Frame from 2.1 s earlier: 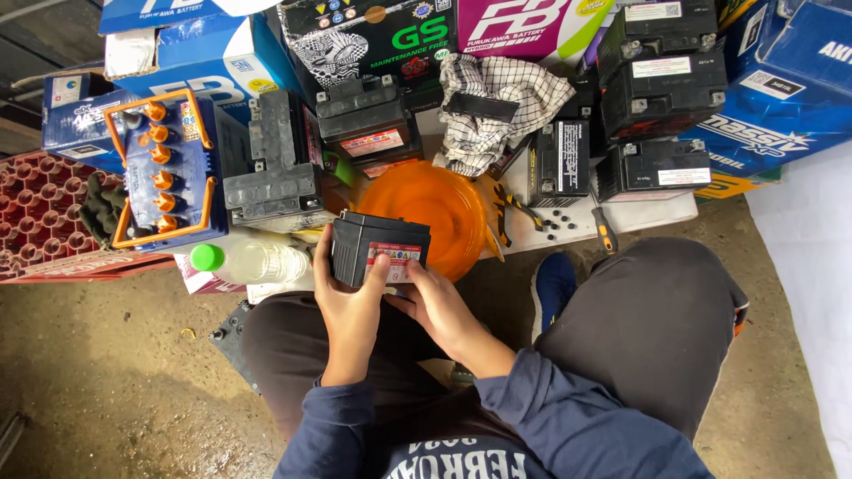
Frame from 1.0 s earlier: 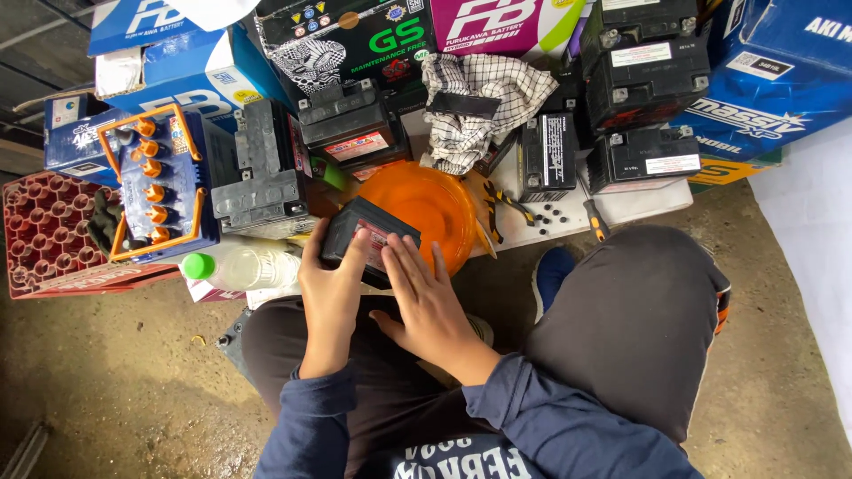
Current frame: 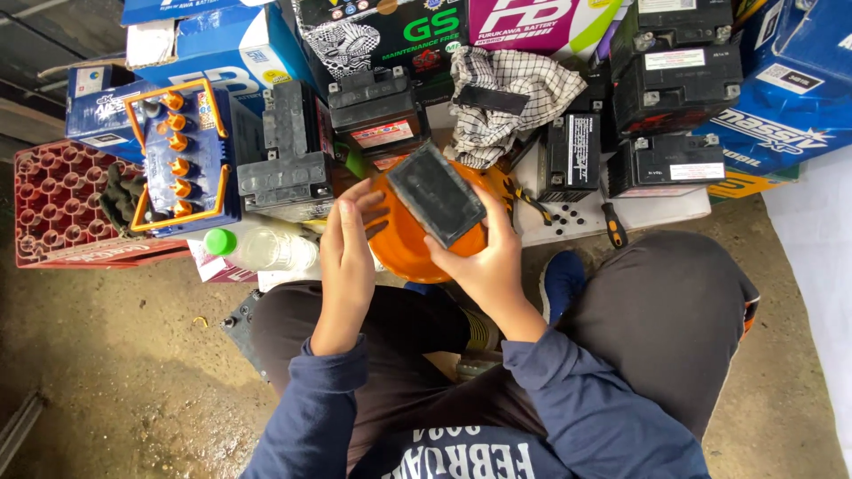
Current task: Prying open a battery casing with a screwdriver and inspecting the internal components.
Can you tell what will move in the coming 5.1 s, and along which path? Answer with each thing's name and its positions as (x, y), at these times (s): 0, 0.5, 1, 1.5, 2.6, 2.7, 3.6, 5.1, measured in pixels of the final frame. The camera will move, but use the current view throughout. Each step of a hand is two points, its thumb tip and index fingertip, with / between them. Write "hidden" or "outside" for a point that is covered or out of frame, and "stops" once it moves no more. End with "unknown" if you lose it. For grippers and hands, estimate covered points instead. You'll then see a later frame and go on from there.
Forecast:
small black battery with red and white label: (435, 194) (432, 199) (453, 184) (421, 209) (391, 228) (387, 227) (387, 236) (412, 220)
left hand: (341, 204)/(367, 181) (327, 174)/(365, 120) (334, 176)/(358, 150) (438, 212)/(366, 173) (391, 206)/(371, 215) (408, 207)/(376, 207) (358, 232)/(373, 217) (437, 242)/(384, 169)
right hand: (430, 242)/(470, 185) (428, 250)/(465, 191) (441, 227)/(487, 180) (416, 253)/(454, 200) (406, 245)/(432, 168) (401, 275)/(415, 210) (413, 264)/(418, 261) (420, 277)/(422, 164)

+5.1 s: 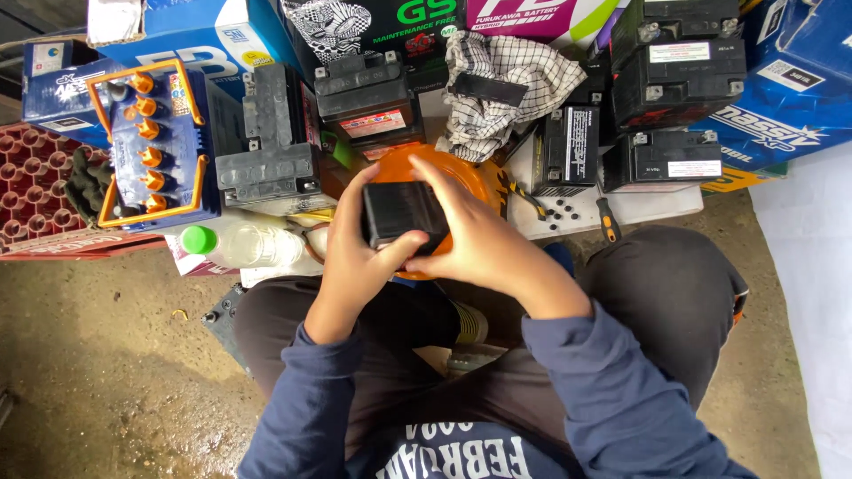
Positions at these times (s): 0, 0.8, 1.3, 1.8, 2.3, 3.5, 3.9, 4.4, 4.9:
small black battery with red and white label: (403, 217) (403, 188) (397, 197) (417, 199) (411, 209) (410, 200) (414, 204) (403, 196) (402, 190)
left hand: (430, 240)/(374, 162) (383, 190)/(376, 152) (368, 197)/(368, 167) (391, 194)/(387, 159) (385, 200)/(383, 170) (367, 174)/(363, 147) (385, 188)/(403, 180) (356, 174)/(405, 193) (349, 178)/(405, 197)
right hand: (411, 276)/(415, 158) (408, 234)/(436, 157) (653, 78)/(593, 42) (536, 112)/(454, 81) (563, 109)/(499, 82) (416, 195)/(428, 139) (459, 132)/(430, 150) (464, 144)/(432, 145) (458, 178)/(429, 135)

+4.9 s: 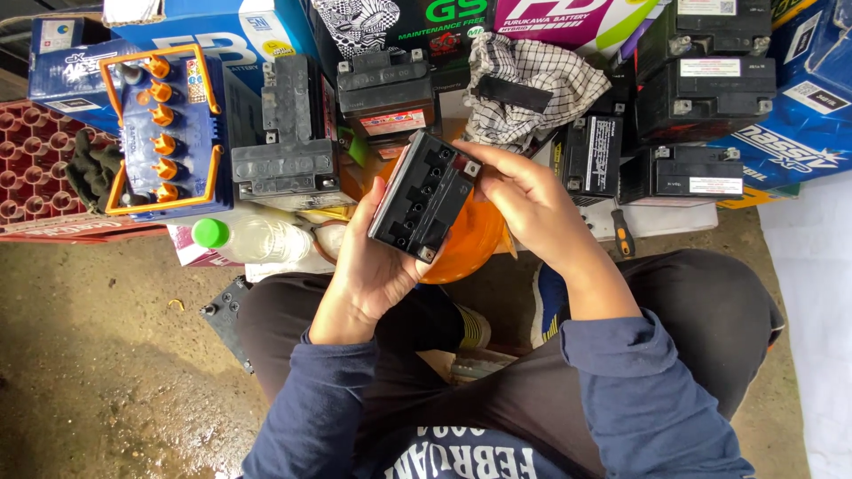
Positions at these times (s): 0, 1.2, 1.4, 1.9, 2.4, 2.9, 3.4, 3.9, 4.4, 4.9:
small black battery with red and white label: (425, 196) (419, 205) (421, 205) (414, 195) (398, 197) (426, 210) (416, 209) (391, 213) (382, 219) (371, 219)
left hand: (369, 180)/(425, 202) (364, 199)/(415, 190) (366, 199)/(419, 188) (359, 198)/(398, 185) (372, 206)/(366, 175) (431, 240)/(393, 180) (426, 241)/(374, 178) (395, 245)/(325, 184) (378, 237)/(312, 196) (357, 237)/(296, 197)
right hand: (485, 187)/(458, 142) (451, 232)/(468, 185) (450, 231)/(469, 185) (460, 227)/(474, 176) (508, 178)/(511, 136) (551, 139)/(515, 87) (653, 130)/(583, 58) (692, 118)/(596, 57) (484, 194)/(493, 177) (485, 201)/(501, 185)

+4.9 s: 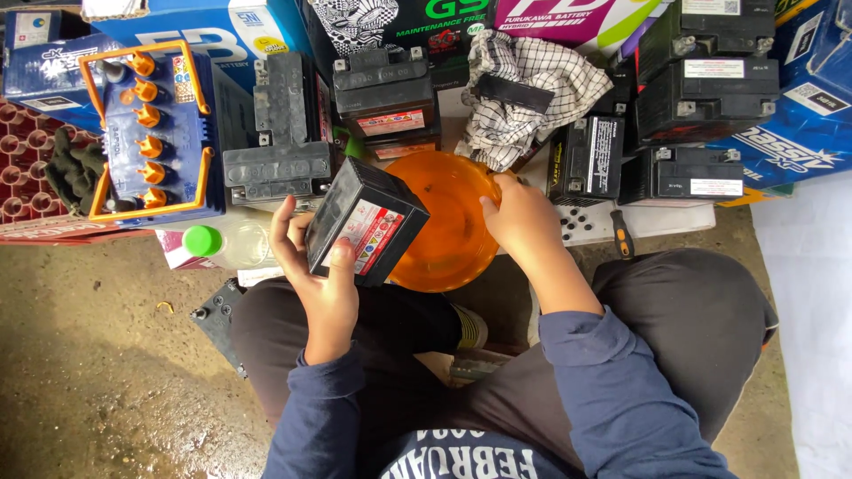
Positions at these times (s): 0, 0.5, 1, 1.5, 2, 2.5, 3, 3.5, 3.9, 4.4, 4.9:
small black battery with red and white label: (366, 222) (381, 242) (376, 251) (375, 249) (373, 250) (374, 252) (386, 247) (419, 222) (427, 221) (427, 224) (383, 239)
small metal terminal nut: hidden (428, 188) hidden hidden hidden (457, 219) (466, 222) hidden hidden hidden (468, 195)
left hand: (351, 241)/(288, 200) (347, 256)/(311, 216) (325, 253)/(335, 214) (321, 251)/(324, 216) (319, 249)/(329, 216) (320, 247)/(371, 237) (330, 249)/(381, 233) (354, 228)/(414, 220) (386, 232)/(423, 241) (381, 220)/(437, 254) (332, 250)/(397, 230)
right hand: (481, 201)/(497, 184) (449, 193)/(451, 187) (435, 183)/(448, 195) (437, 184)/(446, 199) (434, 180)/(442, 191) (466, 227)/(456, 200) (477, 229)/(461, 192) (472, 212)/(457, 170) (482, 213)/(472, 190) (483, 214)/(485, 208) (475, 209)/(471, 149)

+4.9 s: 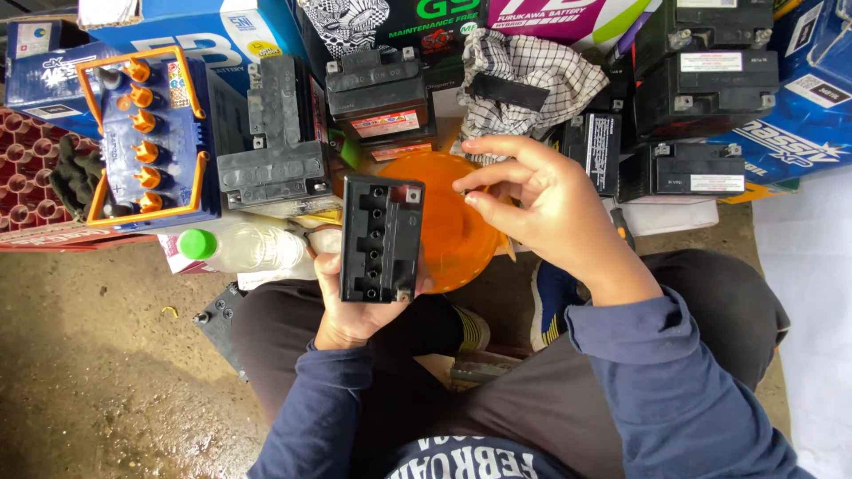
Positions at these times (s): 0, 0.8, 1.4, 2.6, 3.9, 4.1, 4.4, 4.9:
small black battery with red and white label: (382, 239) (403, 246) (403, 252) (399, 234) (406, 223) (424, 226) (415, 229) (408, 220)
small metal terminal nut: (465, 194) (443, 209) (433, 214) (607, 218) hidden hidden hidden hidden
left hand: (332, 252)/(396, 230) (365, 265)/(403, 226) (368, 279)/(398, 245) (359, 242)/(403, 223) (423, 260)/(381, 181) (423, 266)/(391, 192) (426, 263)/(392, 192) (427, 258)/(372, 171)
right hand: (472, 208)/(466, 148) (458, 218)/(453, 157) (450, 232)/(443, 183) (597, 219)/(608, 215) (426, 219)/(400, 141) (502, 136)/(468, 60) (439, 168)/(410, 108) (429, 217)/(398, 146)

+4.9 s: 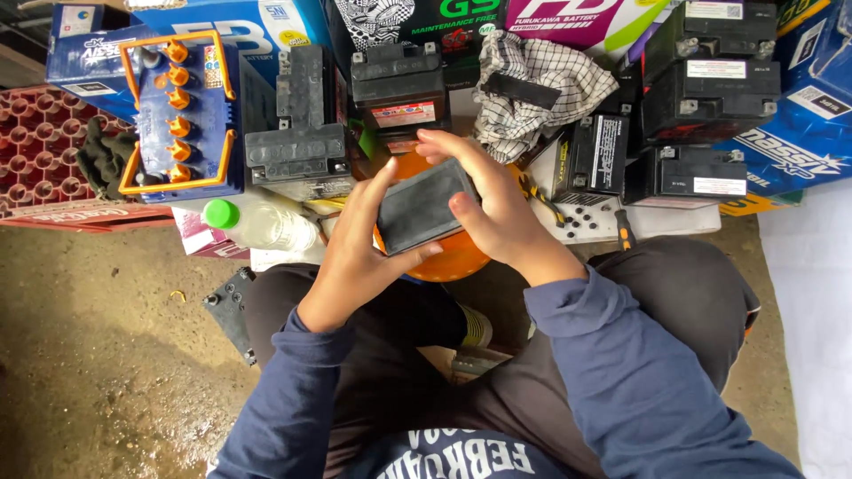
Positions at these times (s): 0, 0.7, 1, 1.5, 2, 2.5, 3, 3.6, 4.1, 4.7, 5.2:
small black battery with red and white label: (425, 208) (450, 193) (438, 192) (453, 201) (447, 194) (443, 195) (456, 192) (449, 180) (458, 200) (496, 189) (502, 229)
left hand: (440, 248)/(392, 159) (454, 232)/(409, 151) (438, 236)/(383, 148) (443, 230)/(409, 163) (450, 211)/(411, 163) (450, 216)/(404, 163) (451, 208)/(416, 159) (459, 200)/(421, 151) (491, 230)/(458, 164) (445, 256)/(448, 248) (446, 229)/(505, 227)
right hand: (447, 203)/(419, 136) (519, 146)/(479, 123) (658, 94)/(581, 70) (548, 94)/(453, 117) (567, 94)/(478, 95) (594, 103)/(527, 97) (623, 101)/(548, 89) (502, 155)/(473, 127) (449, 240)/(459, 147) (452, 219)/(523, 158) (462, 247)/(537, 216)

